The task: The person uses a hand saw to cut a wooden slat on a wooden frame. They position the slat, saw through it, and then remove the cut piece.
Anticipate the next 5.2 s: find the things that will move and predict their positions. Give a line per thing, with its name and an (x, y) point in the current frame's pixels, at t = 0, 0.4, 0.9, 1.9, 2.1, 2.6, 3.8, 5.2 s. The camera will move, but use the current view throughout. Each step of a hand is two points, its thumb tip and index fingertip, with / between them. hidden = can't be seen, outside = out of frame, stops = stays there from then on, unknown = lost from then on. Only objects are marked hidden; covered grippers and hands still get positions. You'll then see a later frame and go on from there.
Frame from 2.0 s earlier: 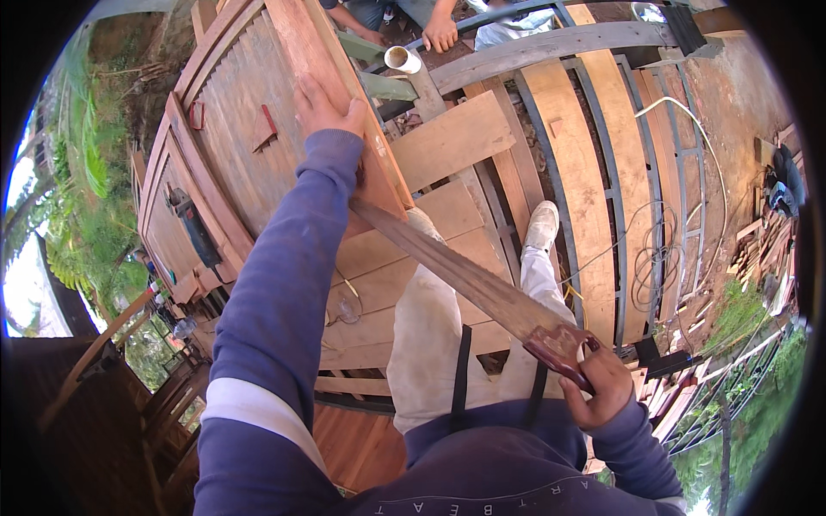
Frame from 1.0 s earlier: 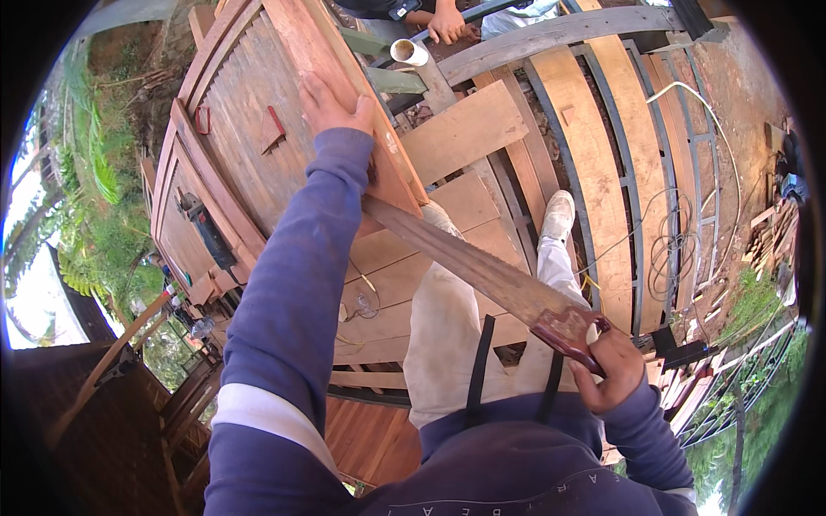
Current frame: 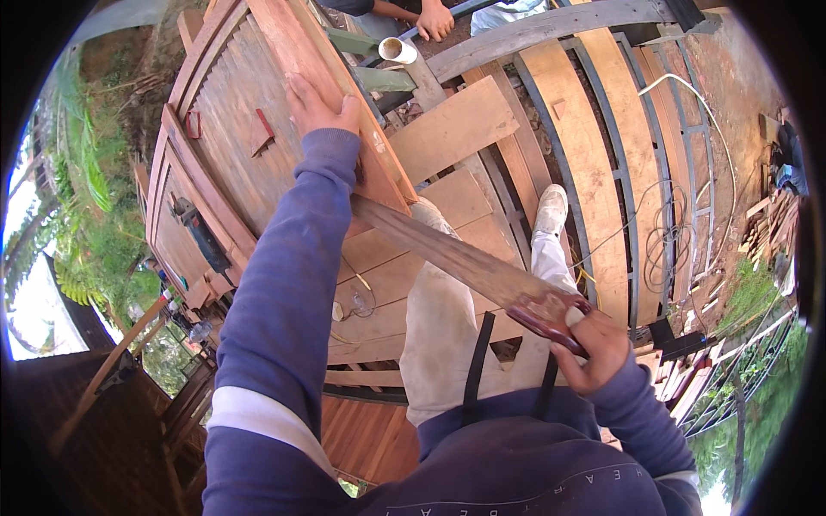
hand saw with dark red handle: (475, 270) (492, 277) (490, 265) (509, 276) (505, 280) (530, 297) (537, 267) (542, 214)
right hand: (562, 346)/(572, 335) (573, 353)/(585, 343) (582, 344)/(596, 339) (597, 367)/(611, 359) (594, 368)/(607, 359) (617, 392)/(631, 385) (615, 362)/(617, 353) (576, 336)/(579, 329)

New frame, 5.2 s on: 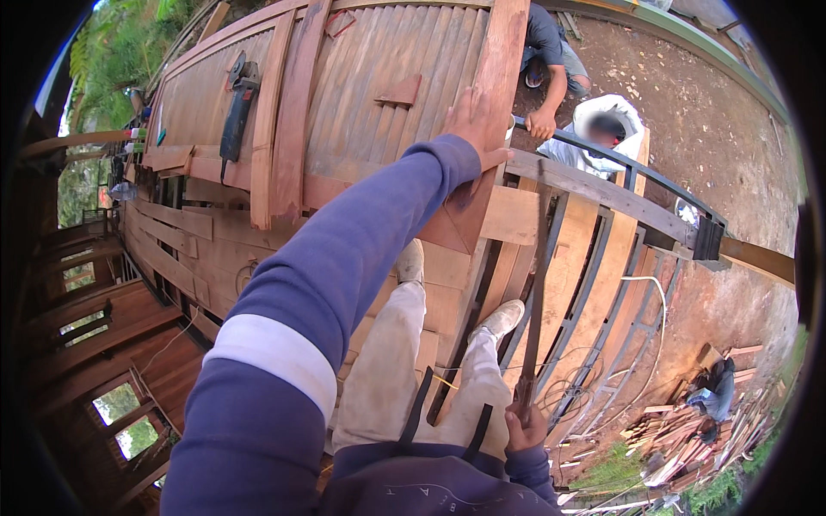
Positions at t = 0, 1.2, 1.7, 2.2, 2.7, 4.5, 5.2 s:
hand saw with dark red handle: (534, 316) (482, 339) (477, 327) (482, 348) (477, 344) (475, 337) (482, 347)
left hand: (509, 155)/(481, 91) (488, 136)/(468, 80) stops
right hand: (511, 416)/(514, 412) (512, 439)/(523, 437) (512, 437)/(525, 430) (516, 450)/(530, 441) (509, 461)/(525, 452) (508, 442)/(523, 437) (513, 453)/(530, 443)

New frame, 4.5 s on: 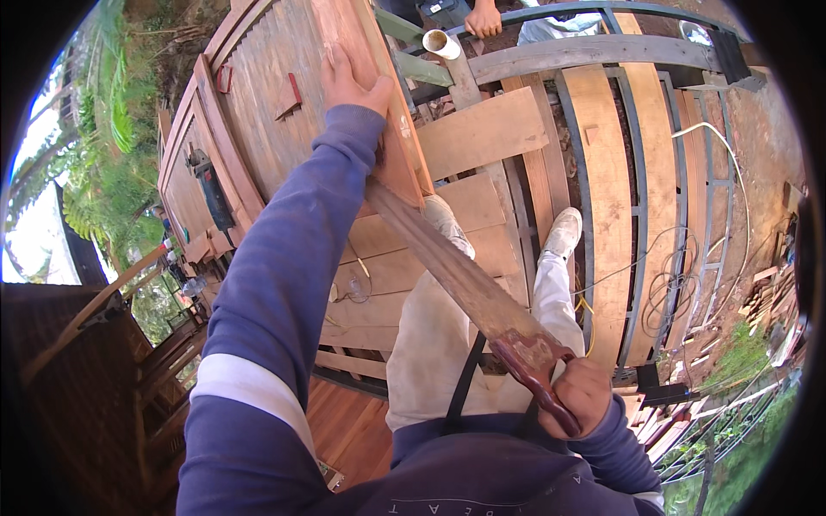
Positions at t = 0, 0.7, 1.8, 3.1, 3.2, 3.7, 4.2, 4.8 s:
hand saw with dark red handle: (472, 290) (488, 297) (494, 298) (610, 351) (650, 367) (667, 333) (444, 384) (246, 424)
left hand: (383, 74)/(332, 45) (381, 78)/(330, 49) (378, 76)/(327, 47) (398, 75)/(342, 46) (413, 83)/(355, 54) (526, 321)/(538, 299) (425, 323)/(426, 316) (455, 321)/(460, 321)
right hand: (550, 405)/(563, 398) (560, 416)/(577, 402) (578, 402)/(590, 391) (631, 426)/(636, 427) (651, 414)/(657, 415) (672, 368)/(679, 357) (515, 448)/(551, 426) (331, 500)/(325, 500)

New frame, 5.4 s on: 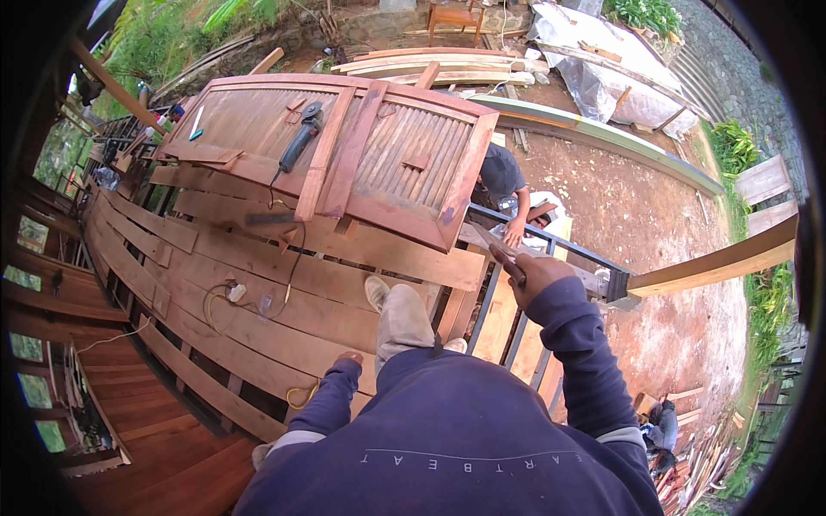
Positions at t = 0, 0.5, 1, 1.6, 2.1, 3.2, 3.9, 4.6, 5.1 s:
hand saw with dark red handle: (493, 248) (538, 325) (557, 305) (576, 282) (542, 169) (528, 149) (522, 179) stops
left hand: (356, 357)/(355, 364) (373, 347)/(370, 337) (362, 315)/(360, 314) (430, 268)/(431, 273) (441, 263)/(442, 266) (440, 268)/(439, 270) (435, 245)/(437, 256) (433, 288)/(433, 289) (443, 259)/(446, 264)
right hand: (511, 277)/(521, 272) (538, 361)/(547, 359) (527, 433)/(531, 437) (586, 320)/(592, 321) (560, 198)/(564, 194) (552, 178)/(555, 176) (567, 218)/(573, 214) stops

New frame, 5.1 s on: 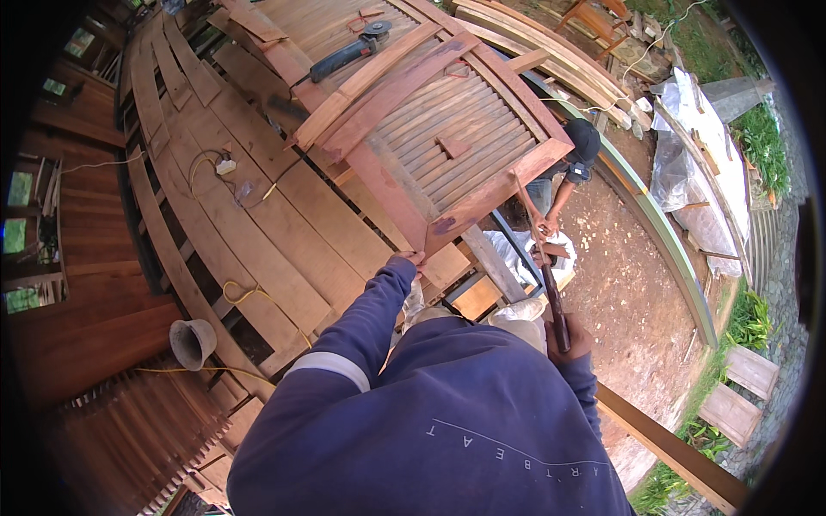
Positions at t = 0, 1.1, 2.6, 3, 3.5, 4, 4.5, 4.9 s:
hand saw with dark red handle: (541, 252) (544, 259) (531, 256) (524, 251) (545, 260) (479, 393) (366, 392) (372, 374)
left hand: (422, 252)/(423, 257) (419, 262)/(419, 261) (391, 266)/(389, 269) (371, 280)/(369, 284) (375, 275)/(370, 273) (347, 266)/(347, 263) (282, 233)/(279, 233) (302, 202)/(307, 203)
right hand: (548, 323)/(558, 322) (544, 325)/(553, 325) (527, 339)/(537, 327) (515, 338)/(525, 330) (510, 347)/(514, 349) (437, 413)/(434, 415) (368, 402)/(368, 403) (325, 405)/(322, 407)

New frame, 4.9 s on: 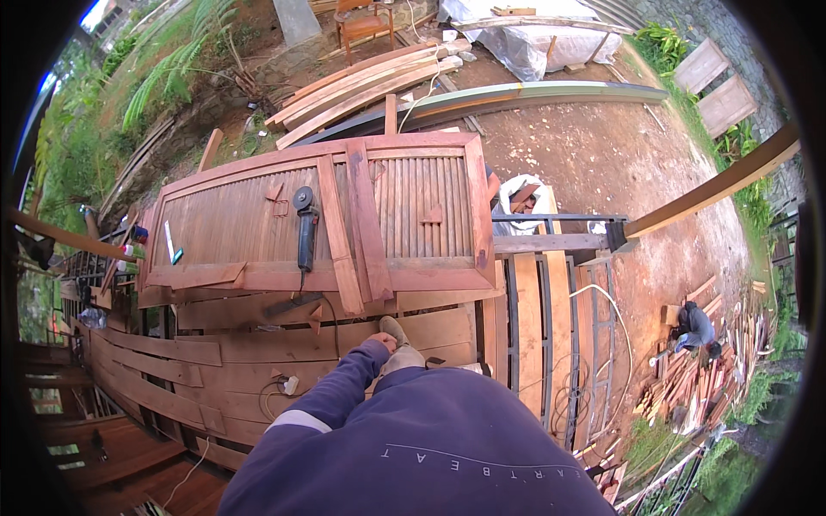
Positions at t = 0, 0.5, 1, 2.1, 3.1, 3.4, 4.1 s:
hand saw with dark red handle: (554, 353) (548, 322) (561, 253) (439, 220) (429, 226) stops
left hand: (390, 344)/(391, 341) (324, 338)/(326, 339) (337, 352)/(339, 351) (334, 387)/(335, 386) (290, 372)/(290, 371) (269, 374)/(280, 379) (200, 269)/(195, 258)
right hand: (538, 421)/(538, 424) (535, 354)/(542, 358) (541, 302)/(547, 302) (454, 291)/(454, 273) (438, 335)/(440, 335) (415, 327)/(419, 328) (320, 362)/(329, 366)

